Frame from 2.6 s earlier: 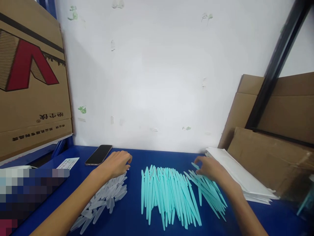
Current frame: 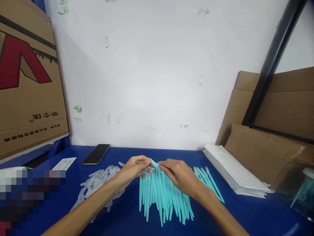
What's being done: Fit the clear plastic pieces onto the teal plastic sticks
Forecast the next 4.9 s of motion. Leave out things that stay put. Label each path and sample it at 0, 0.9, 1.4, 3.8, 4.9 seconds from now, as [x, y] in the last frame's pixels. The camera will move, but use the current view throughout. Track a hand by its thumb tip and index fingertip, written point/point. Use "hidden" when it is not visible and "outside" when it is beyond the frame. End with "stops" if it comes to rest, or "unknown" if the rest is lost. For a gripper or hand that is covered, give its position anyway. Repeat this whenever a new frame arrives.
teal plastic stick: [167, 172] [168, 168] [204, 170] hidden hidden
clear plastic cap: [149, 161] [152, 160] [196, 160] hidden hidden
teal plastic stick: hidden hidden hidden [191, 158] [168, 169]
left hand: [153, 159]/[152, 164] [152, 157]/[152, 168] [126, 166]/[125, 167] unknown
right hand: [163, 167]/[155, 166] [165, 164]/[161, 163] [198, 166]/[201, 169] [182, 150]/[180, 149] [163, 167]/[161, 167]

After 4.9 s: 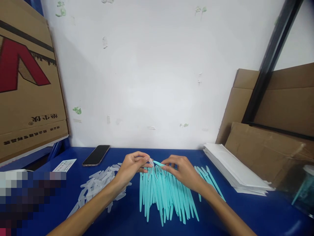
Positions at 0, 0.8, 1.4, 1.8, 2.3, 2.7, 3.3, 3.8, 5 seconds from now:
teal plastic stick: [168, 168] [166, 167] [167, 169] [167, 171] [166, 171] [187, 156] [206, 175] hidden hidden
clear plastic cap: [150, 161] [150, 162] [152, 167] [152, 169] [152, 169] [175, 151] [194, 167] hidden hidden
clear plastic cap: hidden [121, 164] [121, 164] [121, 164] [121, 164] [122, 164] [123, 163] [127, 165] [139, 157]
left hand: [151, 156]/[150, 158] [153, 157]/[152, 165] [156, 166]/[157, 170] [156, 167]/[157, 175] [158, 169]/[158, 179] [135, 156]/[136, 158] [123, 161]/[124, 161] [126, 165]/[127, 165] [142, 156]/[142, 157]
right hand: [163, 166]/[160, 167] [163, 167]/[160, 166] [161, 170]/[158, 168] [160, 172]/[157, 171] [159, 173]/[158, 175] [181, 154]/[181, 155] [199, 171]/[202, 172] [185, 173]/[190, 179] [179, 154]/[177, 154]

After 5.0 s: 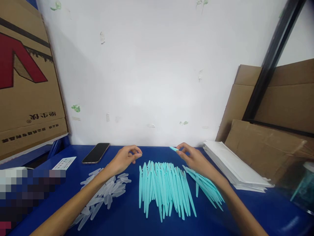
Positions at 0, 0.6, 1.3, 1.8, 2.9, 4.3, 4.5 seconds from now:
pile of teal plastic sticks: [165, 189] [165, 189] [165, 189] [165, 189] [165, 189] [162, 188] [158, 188]
teal plastic stick: [185, 156] [165, 162] [166, 166] [168, 169] [204, 174] hidden hidden
clear plastic cap: [139, 155] [146, 158] [150, 162] [153, 167] [196, 163] hidden hidden
left hand: [142, 154]/[142, 155] [147, 156]/[149, 157] [153, 163]/[155, 157] [155, 166]/[151, 179] [120, 172]/[121, 176] [144, 179]/[139, 182] [143, 182]/[138, 183]
right hand: [178, 151]/[177, 152] [164, 162]/[161, 161] [164, 165]/[159, 164] [161, 168]/[157, 169] [199, 169]/[199, 165] [182, 180]/[183, 182] [177, 180]/[179, 182]

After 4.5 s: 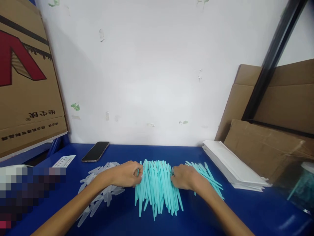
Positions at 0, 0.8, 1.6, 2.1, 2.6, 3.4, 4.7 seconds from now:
teal plastic stick: hidden hidden hidden [170, 188] [174, 188] [167, 154] [162, 163]
left hand: [142, 180]/[137, 181] [142, 172]/[137, 175] [142, 161]/[140, 164] [142, 162]/[141, 165] [144, 164]/[143, 166] [143, 157]/[146, 154] [145, 159]/[147, 163]
right hand: [175, 178]/[177, 181] [176, 179]/[179, 186] [173, 177]/[174, 181] [172, 177]/[174, 180] [172, 177]/[174, 180] [166, 155]/[165, 154] [157, 162]/[155, 165]

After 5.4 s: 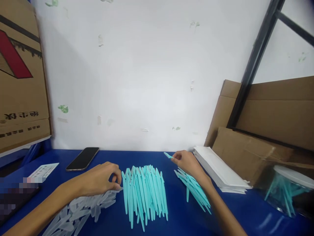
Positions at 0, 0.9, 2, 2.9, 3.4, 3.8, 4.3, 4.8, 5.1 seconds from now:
teal plastic stick: hidden [166, 194] [152, 168] [154, 164] [154, 169] [152, 174] [153, 169] [177, 162] [176, 177]
clear plastic cap: [118, 188] [124, 169] [133, 166] [132, 163] [137, 168] [135, 173] [138, 170] [168, 153] [166, 172]
left hand: [122, 186]/[119, 188] [125, 170]/[122, 173] [132, 169]/[135, 164] [131, 165]/[135, 162] [135, 169]/[139, 167] [138, 172]/[141, 174] [139, 169]/[143, 170] [119, 172]/[113, 179] [119, 188]/[114, 189]
right hand: [172, 158]/[173, 161] [167, 178]/[173, 187] [154, 166]/[150, 167] [155, 165]/[150, 163] [152, 170]/[146, 166] [150, 173]/[142, 169] [151, 170]/[146, 168] [171, 157]/[174, 162] [171, 174]/[175, 178]

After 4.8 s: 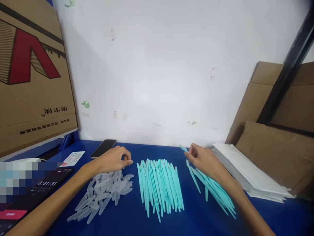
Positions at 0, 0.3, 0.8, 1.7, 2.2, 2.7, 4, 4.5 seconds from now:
teal plastic stick: [194, 157] [192, 173] hidden hidden hidden hidden hidden hidden
clear plastic cap: [183, 148] [180, 167] hidden hidden hidden hidden hidden hidden
teal plastic stick: hidden hidden hidden [180, 188] [179, 187] [187, 193] [166, 164] [167, 162]
clear plastic cap: [128, 177] [129, 177] [135, 161] [135, 158] [135, 158] [135, 159] [148, 157] [148, 156]
left hand: [134, 162]/[129, 168] [135, 177]/[130, 178] [137, 162]/[131, 168] [137, 160]/[133, 164] [138, 160]/[134, 165] [137, 160]/[133, 165] [147, 153]/[145, 157] [147, 153]/[144, 158]
right hand: [187, 152]/[190, 157] [186, 169]/[190, 174] [188, 170]/[192, 175] [181, 176]/[182, 181] [179, 172]/[177, 166] [183, 175]/[185, 174] [166, 164]/[161, 163] [165, 164]/[161, 158]

